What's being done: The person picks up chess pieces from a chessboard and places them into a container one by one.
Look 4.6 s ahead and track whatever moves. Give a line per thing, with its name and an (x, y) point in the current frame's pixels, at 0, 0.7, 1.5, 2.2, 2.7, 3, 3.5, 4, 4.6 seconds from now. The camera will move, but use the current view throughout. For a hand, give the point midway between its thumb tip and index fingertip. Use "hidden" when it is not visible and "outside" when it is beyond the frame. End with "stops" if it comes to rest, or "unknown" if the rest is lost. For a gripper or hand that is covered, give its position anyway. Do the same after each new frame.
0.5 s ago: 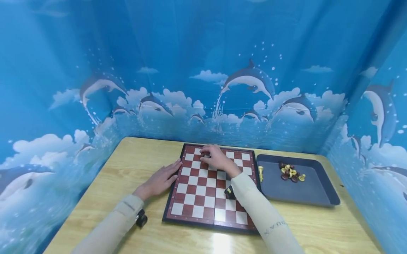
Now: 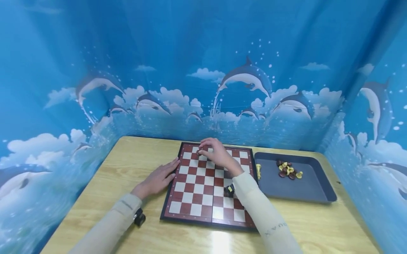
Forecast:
dark brown chess piece: (200, 150) (211, 165) (231, 162) (251, 156) (272, 156) (281, 157) (289, 159) (293, 161) (296, 170)
right hand: (198, 151) (210, 162) (229, 161) (250, 156) (271, 153) (281, 153) (290, 154) (294, 155) (296, 155)

